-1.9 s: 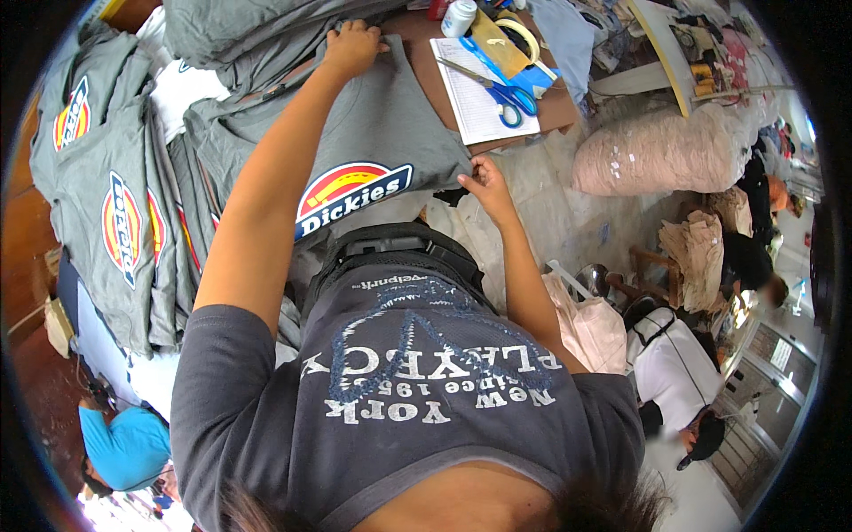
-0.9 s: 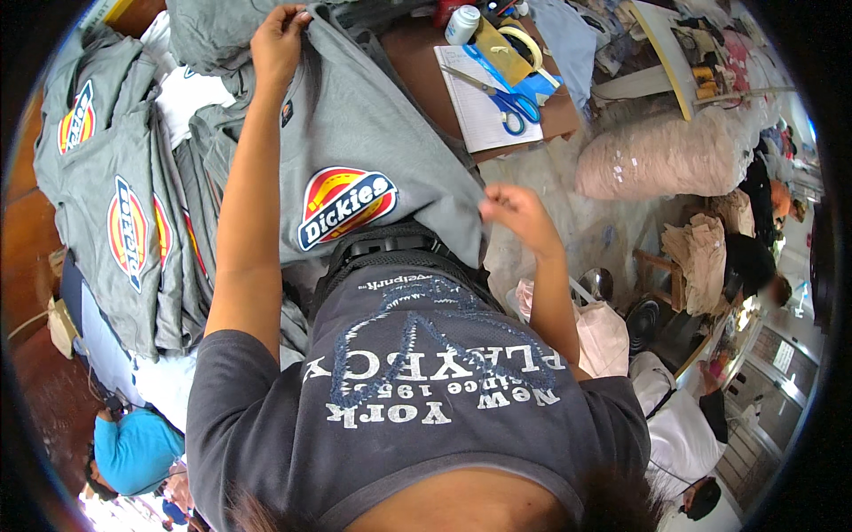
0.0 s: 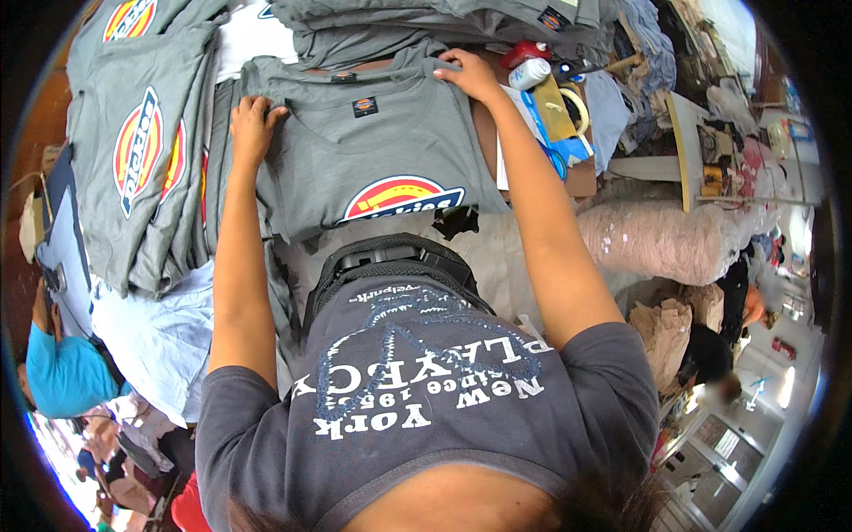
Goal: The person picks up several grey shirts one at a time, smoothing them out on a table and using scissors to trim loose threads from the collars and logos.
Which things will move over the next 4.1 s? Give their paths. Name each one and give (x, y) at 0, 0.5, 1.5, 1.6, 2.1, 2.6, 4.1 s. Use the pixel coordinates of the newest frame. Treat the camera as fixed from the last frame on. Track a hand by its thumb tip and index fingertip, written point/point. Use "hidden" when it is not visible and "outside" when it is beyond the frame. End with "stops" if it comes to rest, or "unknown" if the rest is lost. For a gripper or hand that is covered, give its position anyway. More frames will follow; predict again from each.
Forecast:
grey Dickies logo shirt: (373, 157) (379, 206) (366, 216) (363, 225) (363, 161) stops
left hand: (282, 107)/(267, 103) (236, 176)/(226, 174) (230, 209)/(222, 207) (220, 225)/(214, 221) (253, 88)/(244, 87) (276, 93)/(265, 92) (227, 95)/(264, 102)
right hand: (440, 73)/(448, 60) (531, 147)/(530, 138) (516, 176)/(516, 164) (527, 171)/(530, 159) (446, 58)/(452, 52) (435, 68)/(441, 63) (475, 48)/(442, 73)

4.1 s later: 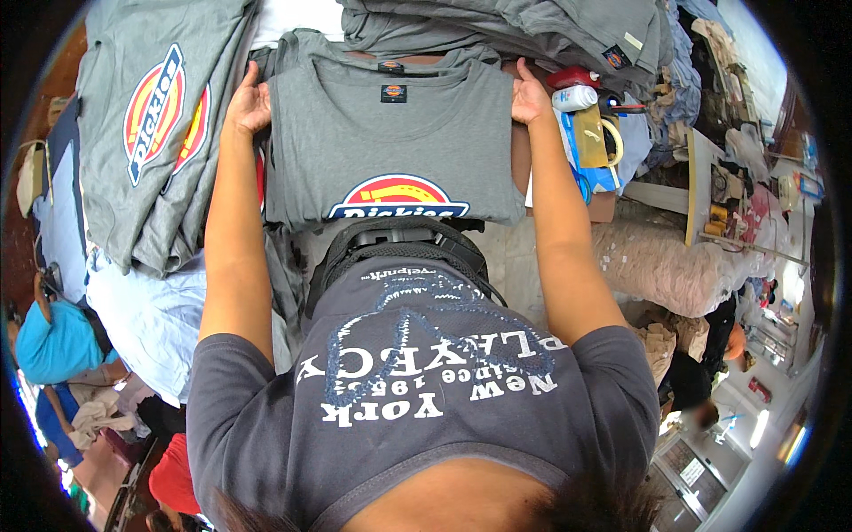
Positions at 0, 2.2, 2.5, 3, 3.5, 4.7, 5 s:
grey Dickies logo shirt: (393, 153) (522, 71) (382, 141) (380, 170) (371, 165) (380, 179) (380, 178)
left hand: (256, 64)/(296, 77) (122, 166)/(122, 156) (285, 242)/(276, 226) (268, 244)/(270, 242) (283, 257)/(280, 248) (289, 308)/(283, 300) (289, 304)/(288, 289)
right hand: (522, 58)/(484, 76) (697, 88)/(676, 60) (496, 226)/(505, 211) (492, 230)/(493, 236) (492, 227)/(495, 233) (540, 241)/(525, 250) (527, 239)/(516, 240)

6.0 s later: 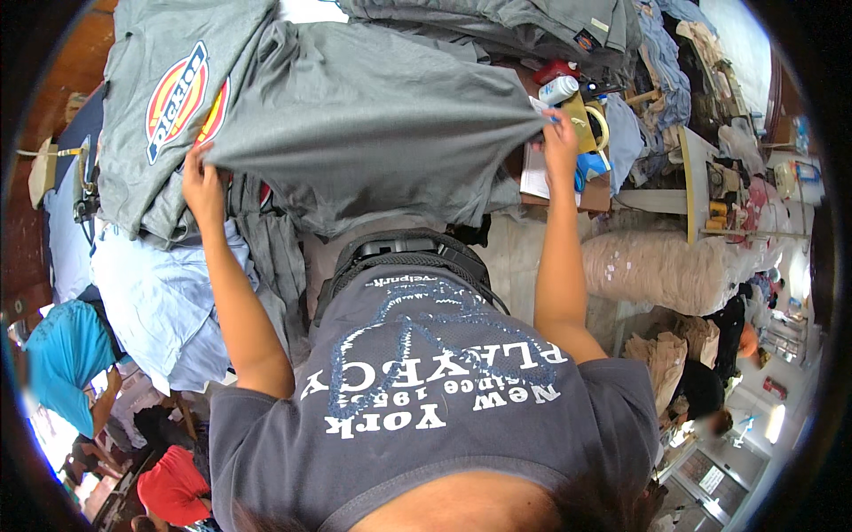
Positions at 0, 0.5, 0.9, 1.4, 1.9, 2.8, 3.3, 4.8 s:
grey Dickies logo shirt: (379, 133) (367, 153) (352, 181) (356, 246) (362, 155) (75, 282) (26, 217) (187, 119)
grey Dickies logo shirt: (361, 98) (361, 98) (361, 98) (361, 98) (361, 98) (361, 98) (361, 98) (416, 133)
left hand: (210, 165)/(209, 143) (224, 236)/(231, 214) (173, 246)/(181, 224) (164, 287)/(162, 281) (207, 144)/(224, 136) (74, 263)/(49, 230) unknown
right hand: (547, 127)/(543, 116) (542, 189)/(535, 184) (613, 176)/(605, 161) (633, 206)/(629, 200) (549, 105)/(527, 108) outside unknown

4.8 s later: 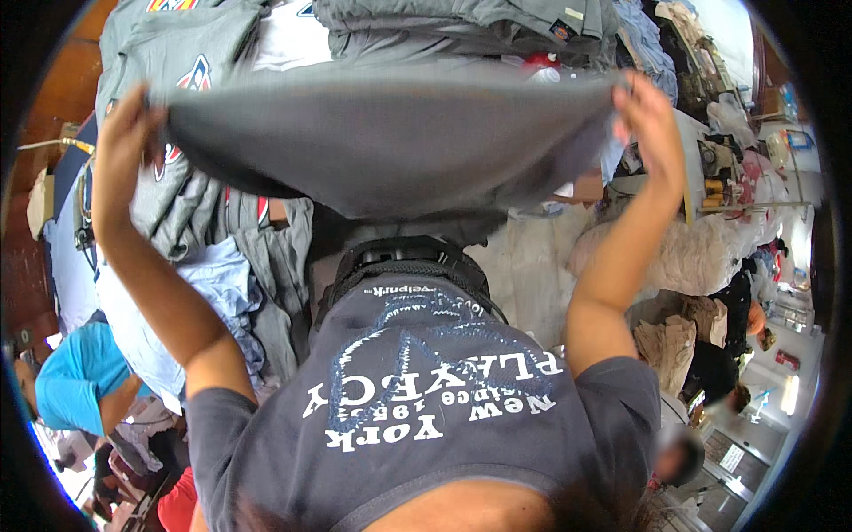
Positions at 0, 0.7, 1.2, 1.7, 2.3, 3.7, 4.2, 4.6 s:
grey Dickies logo shirt: (393, 140) (385, 144) (390, 129) (373, 132) (380, 132) (372, 129) (365, 119) (361, 119)
blue-handled scissors: (547, 152) (547, 152) (547, 152) (547, 152) (547, 152) (464, 156) (386, 168) (374, 167)
left hand: (158, 108)/(163, 91) (317, 141)/(299, 117) (305, 122)/(294, 103) (250, 194)/(241, 195) (322, 209)/(302, 182) (312, 188)/(308, 201) (332, 179)/(327, 183) (330, 184)/(326, 183)
right hand: (618, 87)/(612, 79) (464, 125)/(475, 107) (466, 101)/(474, 85) (478, 192)/(482, 165) (487, 220)/(482, 194) (485, 179)/(478, 157) (415, 187)/(406, 160) (399, 190)/(392, 157)

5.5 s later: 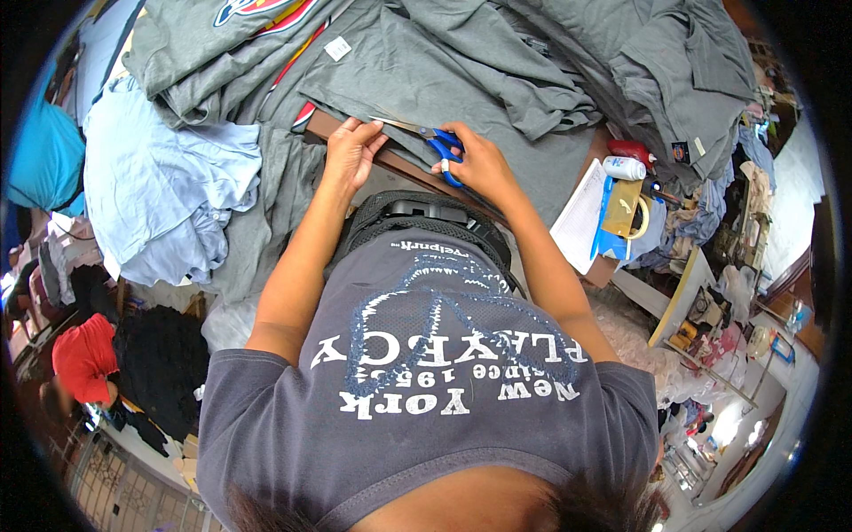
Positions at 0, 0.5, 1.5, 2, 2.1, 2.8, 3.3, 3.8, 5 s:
grey Dickies logo shirt: (459, 88) (457, 87) (459, 84) (460, 80) (459, 79) (451, 86) (470, 84) (478, 90) (471, 96)
blue-handled scissors: (429, 133) (427, 135) (397, 118) (393, 115) (390, 113) (506, 141) (561, 186) (593, 218) (586, 230)
left hand: (380, 121)/(374, 119) (371, 119)/(367, 115) (361, 114)/(355, 107) (350, 107)/(341, 103) (350, 108)/(343, 101) (335, 112)/(337, 93) (355, 62)/(338, 55) (375, 82)/(380, 50) (394, 119)/(396, 94)
right hand: (435, 168)/(449, 132) (433, 170)/(446, 135) (408, 155)/(421, 118) (402, 152)/(415, 114) (398, 150)/(412, 113) (493, 173)/(518, 150) (556, 204)/(569, 191) (578, 228)/(600, 225) (494, 190)/(502, 175)

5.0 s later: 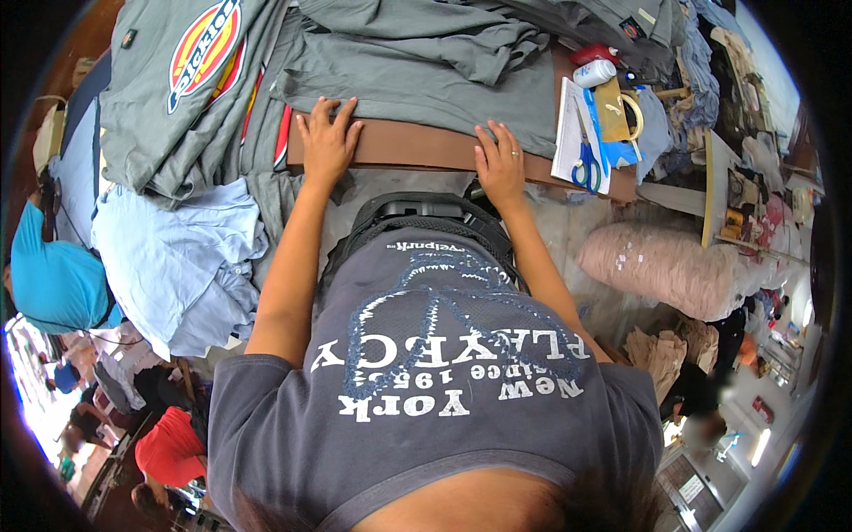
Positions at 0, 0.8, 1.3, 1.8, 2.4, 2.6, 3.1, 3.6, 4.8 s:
grey Dickies logo shirt: (419, 73) (426, 73) (425, 74) (422, 73) (422, 65) (414, 64) (330, 54) (353, 70) (350, 72)
blue-handled scissors: (584, 150) (584, 150) (584, 150) (584, 150) (584, 150) (584, 151) (585, 151) (585, 152) (465, 158)
left hand: (362, 125)/(353, 103) (436, 153)/(442, 118) (421, 148)/(424, 113) (329, 123)/(315, 98) (298, 95)/(302, 87) (337, 140)/(339, 127) (430, 115)/(427, 126) (410, 144)/(407, 144) (422, 147)/(412, 137)
right hand: (482, 149)/(483, 132) (479, 157)/(479, 135) (478, 154)/(479, 130) (482, 153)/(482, 131) (478, 128)/(482, 116) (527, 88)/(530, 86) (372, 29)/(359, 13) (587, 166)/(601, 154) (466, 196)/(478, 160)

